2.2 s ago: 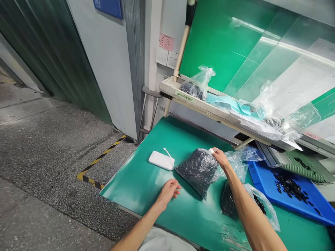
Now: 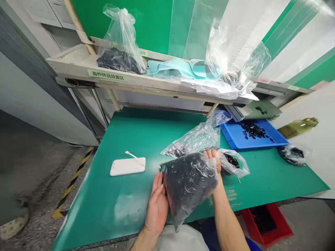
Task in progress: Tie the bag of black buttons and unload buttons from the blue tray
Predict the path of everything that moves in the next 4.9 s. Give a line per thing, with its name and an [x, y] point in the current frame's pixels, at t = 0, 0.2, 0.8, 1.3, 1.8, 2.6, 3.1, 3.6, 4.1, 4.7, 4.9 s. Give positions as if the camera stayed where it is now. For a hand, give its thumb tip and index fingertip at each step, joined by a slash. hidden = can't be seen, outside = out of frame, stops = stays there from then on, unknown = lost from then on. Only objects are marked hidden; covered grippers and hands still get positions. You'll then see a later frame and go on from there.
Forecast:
full clear bag of black buttons: [188, 183] [177, 177] [178, 177] [176, 184] [177, 188] [179, 180] [188, 186] [185, 202] [182, 203] stops
left hand: [160, 182]/[159, 172] [146, 191]/[147, 185] [144, 181]/[144, 178] [169, 156]/[168, 153] [189, 157]/[184, 156] [190, 156]/[183, 153] [188, 177]/[182, 176] [186, 176]/[184, 178] [187, 171]/[183, 169] [183, 177]/[183, 182] [175, 180]/[174, 186]
right hand: [209, 151]/[207, 157] [191, 147]/[192, 149] [191, 147]/[190, 149] [182, 149]/[180, 154] [188, 162]/[183, 159] [187, 158]/[186, 157] [189, 158]/[192, 158] [185, 168]/[182, 162] [187, 176]/[184, 170] [196, 168]/[191, 167] [194, 169]/[190, 171]

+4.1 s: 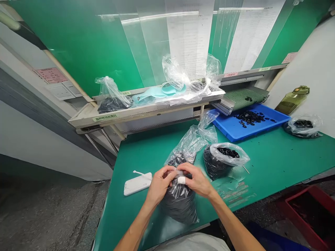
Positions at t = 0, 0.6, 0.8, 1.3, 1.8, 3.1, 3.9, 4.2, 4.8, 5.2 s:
full clear bag of black buttons: [179, 200] [178, 201] [177, 201] [178, 200] [176, 199] [173, 189] [175, 183] [176, 182] [176, 186] [172, 180]
left hand: [177, 171]/[177, 172] [174, 177]/[178, 182] [169, 181]/[171, 188] [170, 181]/[175, 182] [173, 171]/[166, 183] [169, 175]/[162, 186] [168, 171]/[168, 177] [170, 171]/[169, 177] [169, 172]/[167, 183] [173, 178]/[174, 179]
right hand: [179, 176]/[177, 172] [183, 166]/[183, 168] [183, 168]/[183, 172] [187, 173]/[182, 174] [193, 171]/[189, 176] [179, 169]/[177, 175] [182, 171]/[180, 170] [180, 167]/[182, 171] [178, 160]/[180, 170] [183, 187]/[174, 182]

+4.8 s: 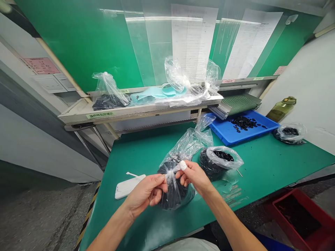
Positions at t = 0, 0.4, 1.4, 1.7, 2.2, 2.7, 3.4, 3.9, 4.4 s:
full clear bag of black buttons: [174, 188] [170, 183] [166, 187] [168, 187] [171, 190] [172, 189] [172, 191] [172, 193] [174, 189]
left hand: [168, 174]/[164, 186] [170, 180]/[171, 181] [177, 196]/[178, 194] [171, 193]/[170, 193] [169, 183]/[166, 187] [171, 182]/[174, 180] [169, 181]/[172, 182] [166, 184]/[172, 182] [172, 185]/[172, 185]
right hand: [177, 162]/[177, 172] [180, 190]/[171, 185] [170, 189]/[176, 189] [184, 184]/[179, 186] [176, 188]/[169, 193] [175, 181]/[169, 185] [173, 181]/[167, 181] [175, 187]/[174, 190] [169, 178]/[179, 184]

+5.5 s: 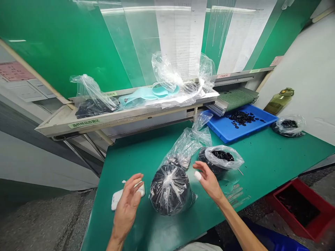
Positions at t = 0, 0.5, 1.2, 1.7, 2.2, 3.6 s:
full clear bag of black buttons: [171, 190] [173, 174] [174, 191] [175, 193] [178, 194] [148, 152]
left hand: [142, 191]/[144, 181] [158, 174]/[156, 171] [155, 181]/[161, 180] [148, 188]/[150, 186] [169, 182]/[165, 167] unknown
right hand: [195, 176]/[194, 166] [184, 176]/[184, 167] [184, 178]/[182, 173] [192, 178]/[192, 175] [198, 184]/[197, 180] [159, 161]/[160, 150]

